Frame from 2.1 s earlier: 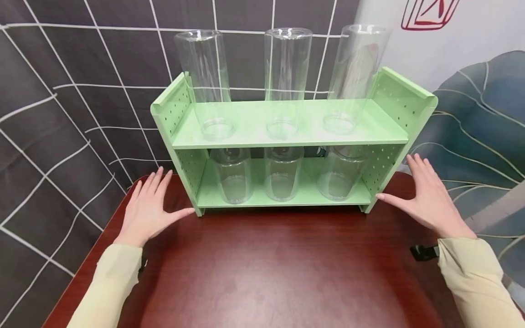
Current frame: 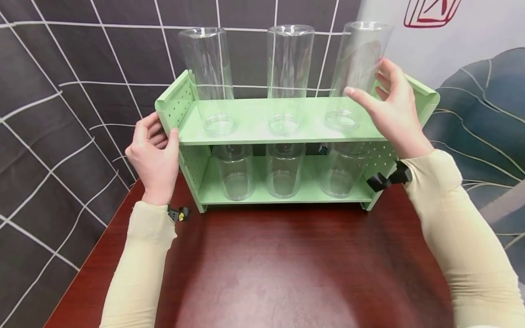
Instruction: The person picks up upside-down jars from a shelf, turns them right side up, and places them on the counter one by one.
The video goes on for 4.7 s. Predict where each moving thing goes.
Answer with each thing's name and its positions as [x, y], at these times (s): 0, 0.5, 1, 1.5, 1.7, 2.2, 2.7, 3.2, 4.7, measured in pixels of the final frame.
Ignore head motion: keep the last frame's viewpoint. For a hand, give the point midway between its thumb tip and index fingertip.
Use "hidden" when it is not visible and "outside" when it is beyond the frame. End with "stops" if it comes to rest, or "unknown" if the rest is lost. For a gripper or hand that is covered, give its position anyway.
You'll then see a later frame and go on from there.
clear plastic jar with lid: [357, 78] [356, 79] [370, 77] [383, 79] [377, 94] [364, 131] [348, 156] [328, 178] [267, 204]
left hand: [168, 118] [169, 120] [169, 121] [169, 122] [169, 122] [170, 123] [179, 145] [256, 189] [249, 210]
right hand: [371, 72] [367, 64] [380, 66] [392, 75] [389, 90] [373, 127] [356, 157] [335, 179] [398, 135]

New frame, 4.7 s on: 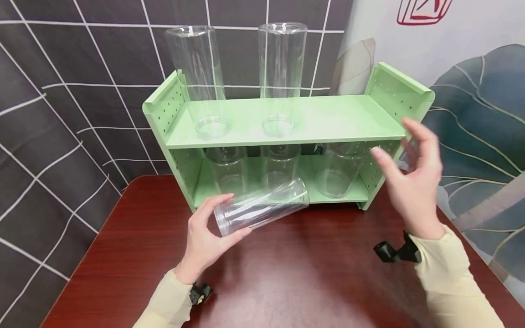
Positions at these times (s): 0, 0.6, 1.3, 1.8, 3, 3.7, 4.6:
clear plastic jar with lid: [262, 207] [225, 214] [158, 203] [155, 189] [162, 178] stops
left hand: [243, 213] [211, 207] [151, 190] [151, 170] [146, 159] [121, 135] [182, 134]
right hand: [393, 134] [410, 119] [409, 119] [410, 120] [410, 120] [411, 121] [413, 124]

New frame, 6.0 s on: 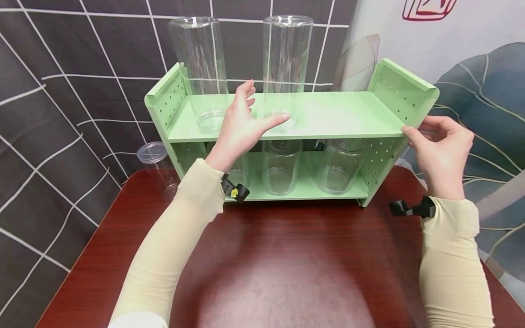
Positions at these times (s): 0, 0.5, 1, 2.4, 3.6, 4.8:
clear plastic jar with lid: [285, 75] [285, 75] [284, 76] [289, 80] [276, 144] [285, 194]
left hand: [273, 95] [280, 97] [282, 98] [288, 107] [277, 165] [271, 207]

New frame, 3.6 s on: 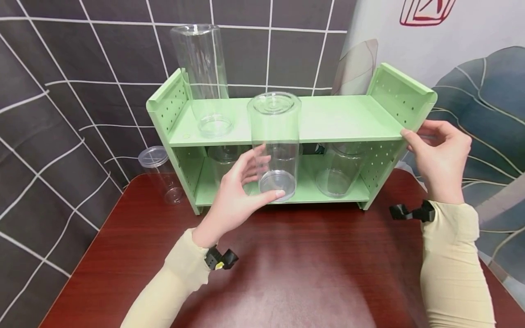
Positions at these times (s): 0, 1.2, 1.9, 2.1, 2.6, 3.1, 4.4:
clear plastic jar with lid: [276, 148] [286, 197] [293, 209] [297, 220] [290, 227] [284, 227] [305, 213]
left hand: [277, 169] [272, 211] [278, 218] [283, 221] [288, 226] [287, 218] [162, 134]
right hand: [414, 127] [414, 128] [337, 192] [314, 215] [303, 229] [295, 234] [314, 221]

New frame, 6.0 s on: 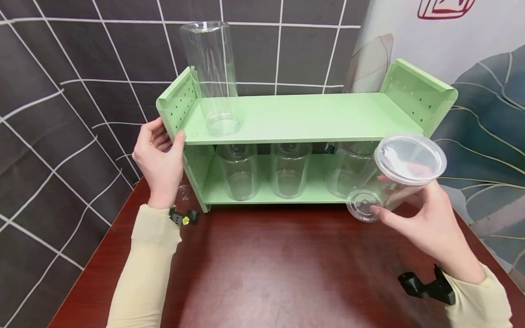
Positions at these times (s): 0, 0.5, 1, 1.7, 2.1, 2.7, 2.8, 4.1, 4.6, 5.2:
clear plastic jar with lid: [391, 179] [422, 179] [439, 184] [434, 184] [419, 182] stops
right hand: [386, 191] [415, 191] [436, 192] [435, 190] [420, 186] [428, 180] [435, 177] [324, 79] [260, 63] [242, 91]

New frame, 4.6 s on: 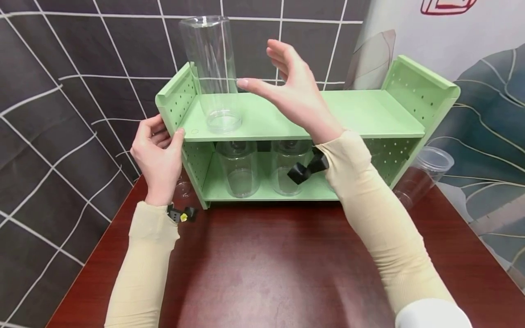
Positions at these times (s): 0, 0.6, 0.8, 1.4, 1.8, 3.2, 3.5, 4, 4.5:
clear plastic jar with lid: [214, 74] [214, 74] [214, 74] [213, 75] [214, 75] [280, 89] [296, 107] [306, 154] [303, 188]
right hand: [260, 59] [242, 88] [240, 93] [228, 96] [226, 97] [284, 123] [299, 140] [310, 178] [311, 203]

